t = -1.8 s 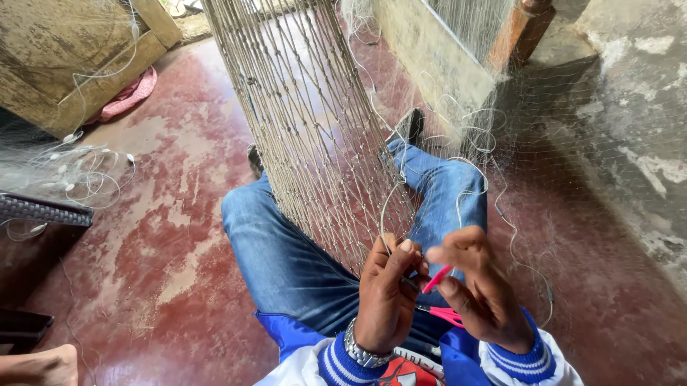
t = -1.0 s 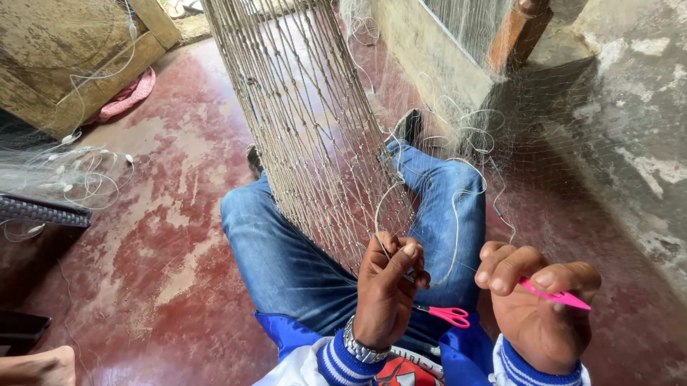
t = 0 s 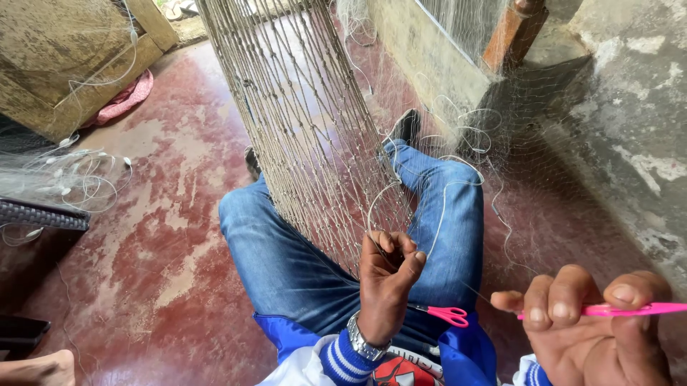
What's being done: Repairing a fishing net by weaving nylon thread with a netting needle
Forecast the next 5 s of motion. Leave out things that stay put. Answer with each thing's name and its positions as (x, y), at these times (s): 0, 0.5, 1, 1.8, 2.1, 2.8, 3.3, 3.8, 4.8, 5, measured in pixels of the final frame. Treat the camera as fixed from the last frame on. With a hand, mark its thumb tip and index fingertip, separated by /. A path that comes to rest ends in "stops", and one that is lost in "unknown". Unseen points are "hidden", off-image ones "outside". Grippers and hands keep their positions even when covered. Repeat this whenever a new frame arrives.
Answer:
pink netting needle: (606, 310) (546, 316) (443, 264) (418, 270) (423, 266) (514, 303) (586, 303) (448, 277) (426, 262) (414, 276)
fine nylon fishing net with white cord: (424, 204) (423, 204) (422, 206) (427, 203) (426, 203) (424, 203) (428, 203) (431, 204) (440, 201) (434, 203)
left hand: (420, 255)/(390, 255) (418, 249)/(389, 254) (391, 241)/(380, 252) (417, 262)/(395, 257) (418, 263)/(399, 257) (410, 253)/(395, 252) (408, 258)/(391, 256) (413, 262)/(392, 262) (417, 260)/(419, 256) (392, 251)/(396, 251)
right hand: (630, 315)/(617, 307) (561, 318)/(546, 314) (451, 271)/(439, 265) (413, 280)/(402, 261) (412, 275)/(401, 259) (531, 316)/(520, 300) (588, 305)/(580, 297) (437, 278)/(430, 277) (432, 272)/(430, 267) (473, 280)/(463, 267)

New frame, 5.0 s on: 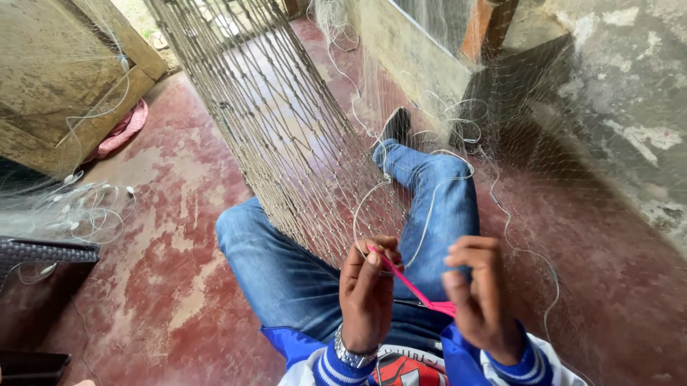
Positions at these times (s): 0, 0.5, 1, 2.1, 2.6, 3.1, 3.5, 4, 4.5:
pink netting needle: (401, 278) (394, 293) (404, 304) (419, 307) (379, 281) (429, 265) (519, 258) (581, 265) outside
pink-handled scissors: (442, 308) (449, 294) (456, 279) (458, 283) (444, 299) (434, 310) stops
fine nylon fishing net with white cord: (413, 204) (410, 208) (421, 207) (438, 201) (420, 198) (421, 188) (433, 176) (498, 157) (573, 171)
left hand: (378, 255)/(382, 255) (372, 263)/(374, 260) (381, 276)/(383, 270) (399, 286)/(399, 281) (353, 249)/(353, 247) (425, 251)/(425, 250) (435, 218)/(452, 217) (472, 205)/(482, 202) (400, 197)/(405, 205)
right hand: (458, 277)/(449, 264) (413, 315)/(410, 299) (463, 290)/(448, 273) (435, 283)/(432, 270) (409, 308)/(408, 307) (436, 289)/(439, 256) (503, 270)/(510, 259) (579, 258)/(587, 241) outside

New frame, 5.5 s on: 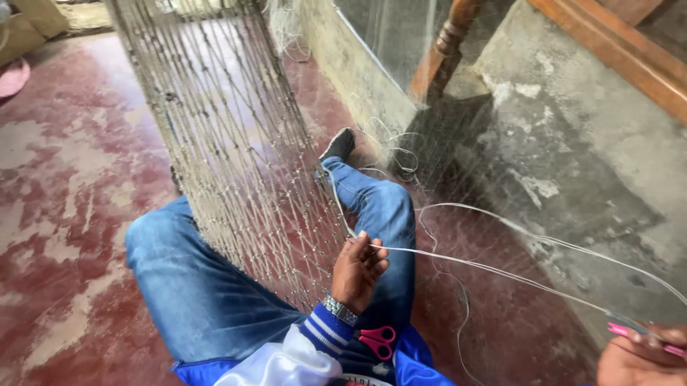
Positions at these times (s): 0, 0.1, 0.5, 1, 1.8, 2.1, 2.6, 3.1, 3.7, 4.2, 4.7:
pink netting needle: (647, 340) (634, 334) (625, 334) (620, 313) (499, 282) (521, 289) (523, 289) (490, 298) (449, 289) (465, 277) (465, 286)
fine nylon fishing net with white cord: (488, 220) (481, 212) (484, 215) (484, 214) (456, 199) (461, 197) (472, 197) (468, 186) (430, 169) (438, 175) (445, 180)
left hand: (364, 234)/(365, 240) (363, 234)/(362, 243) (360, 236)/(360, 244) (365, 244)/(370, 239) (370, 269)/(372, 265) (366, 267)/(371, 265) (364, 266)/(369, 265) (353, 230)/(359, 224) (368, 202)/(379, 191) (358, 217)/(365, 213) (383, 199)/(390, 207)
right hand: (680, 337)/(675, 344) (664, 331)/(669, 342) (656, 338)/(657, 352) (646, 312)/(648, 308) (531, 274)/(528, 270) (548, 287)/(546, 283) (547, 281)/(542, 277) (506, 291)/(507, 282) (439, 292)/(446, 286) (481, 279)/(481, 274) (473, 303)/(474, 291)

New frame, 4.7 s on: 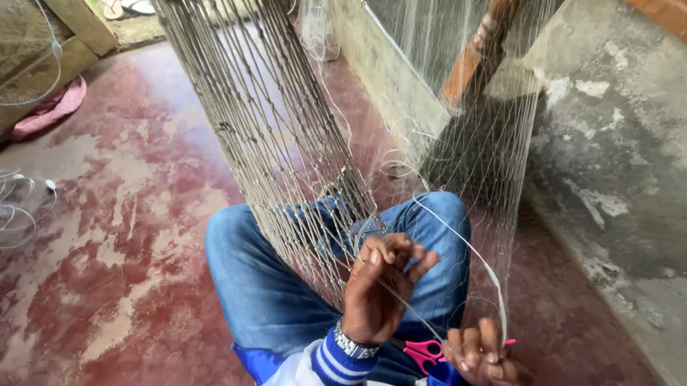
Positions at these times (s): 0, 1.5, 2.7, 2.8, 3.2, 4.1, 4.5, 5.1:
pink netting needle: (485, 348) (488, 348) (485, 333) (486, 334) (493, 330) (478, 323) (481, 326) (453, 319)
pink-handled scissors: (421, 352) (463, 329) (459, 321) (460, 319) (467, 316) (456, 311) (453, 309) (457, 341)
fine nylon fishing net with white cord: (462, 225) (420, 248) stops
left hand: (380, 255)/(389, 264) (401, 334)/(383, 330) (407, 328)/(389, 325) (407, 324)/(388, 322) (378, 307)/(382, 303) (384, 305)/(384, 308) (388, 304)/(387, 307) (373, 286)/(382, 287)
right hand: (493, 371)/(495, 356) (453, 333)/(446, 312) (451, 322)/(441, 302) (454, 322)/(442, 298) (455, 320)/(449, 306) (442, 316)/(442, 302) (447, 316)/(438, 301) (471, 310)/(458, 312)

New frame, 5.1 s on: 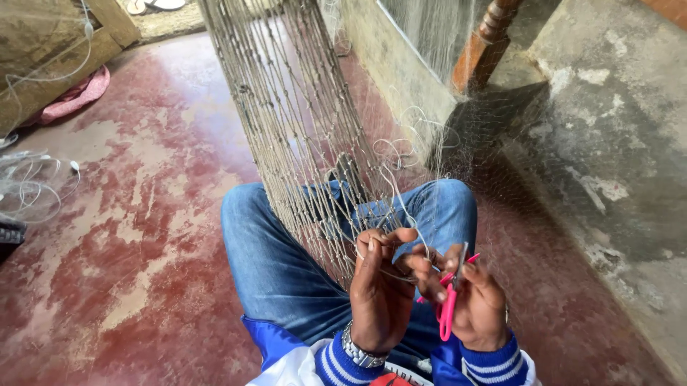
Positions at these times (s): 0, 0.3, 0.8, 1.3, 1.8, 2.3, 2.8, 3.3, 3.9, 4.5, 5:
pink netting needle: (448, 279) (507, 289) (554, 313) (556, 318) (556, 319) (571, 324) (573, 305) (519, 287) (471, 297) (476, 302) (409, 330)
pink-handled scissors: (451, 297) (513, 310) (559, 332) (557, 339) (555, 339) (570, 343) (573, 322) (499, 310) (448, 302) (458, 306) hidden
fine nylon fishing net with white cord: (421, 209) (461, 203) (495, 214) (502, 212) (502, 206) (507, 203) (503, 205) (429, 205) (433, 211) (430, 211) (427, 209)
left hand: (374, 243)/(382, 245) (377, 236)/(382, 238) (382, 236)/(384, 239) (371, 221)/(384, 238) (365, 213)/(368, 232) (375, 204)/(379, 221) (407, 238)/(412, 252) (379, 251)/(396, 266) (385, 268)/(401, 277) (372, 252)/(394, 264) (357, 239)/(367, 252)
right hand: (463, 269)/(452, 273) (537, 283)/(528, 286) (595, 317)/(581, 315) (587, 324)/(572, 324) (586, 327)/(572, 325) (607, 335)/(591, 331) (607, 310)/(593, 305) (499, 281)/(480, 272) (439, 295)/(438, 288) (450, 300)/(436, 292) (398, 333)/(399, 329)

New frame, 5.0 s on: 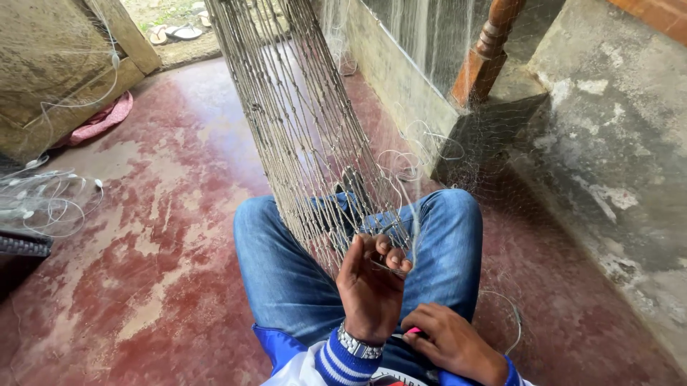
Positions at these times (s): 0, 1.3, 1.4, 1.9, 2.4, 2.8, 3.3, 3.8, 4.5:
pink netting needle: (413, 331) (510, 310) (512, 309) (526, 307) (530, 306) (526, 304) (501, 278) (552, 252) (615, 245)
fine nylon fishing net with white cord: (424, 209) (476, 211) (477, 211) (484, 211) (487, 210) (484, 208) (423, 193) (430, 200) (423, 196)
left hand: (359, 238)/(368, 251) (372, 217)/(381, 228) (373, 217)/(379, 224) (382, 210)/(399, 216) (396, 215)/(406, 222) (385, 219)/(385, 226) (412, 238)/(386, 237) (467, 274)/(433, 254) (440, 250)/(414, 241)
right hand: (403, 334)/(405, 331) (531, 297)/(532, 299) (532, 296)/(533, 296) (546, 296)/(549, 296) (550, 298)/(553, 297) (545, 294)/(546, 292) (528, 255)/(494, 258) (596, 226)/(566, 246) outside/(642, 248)

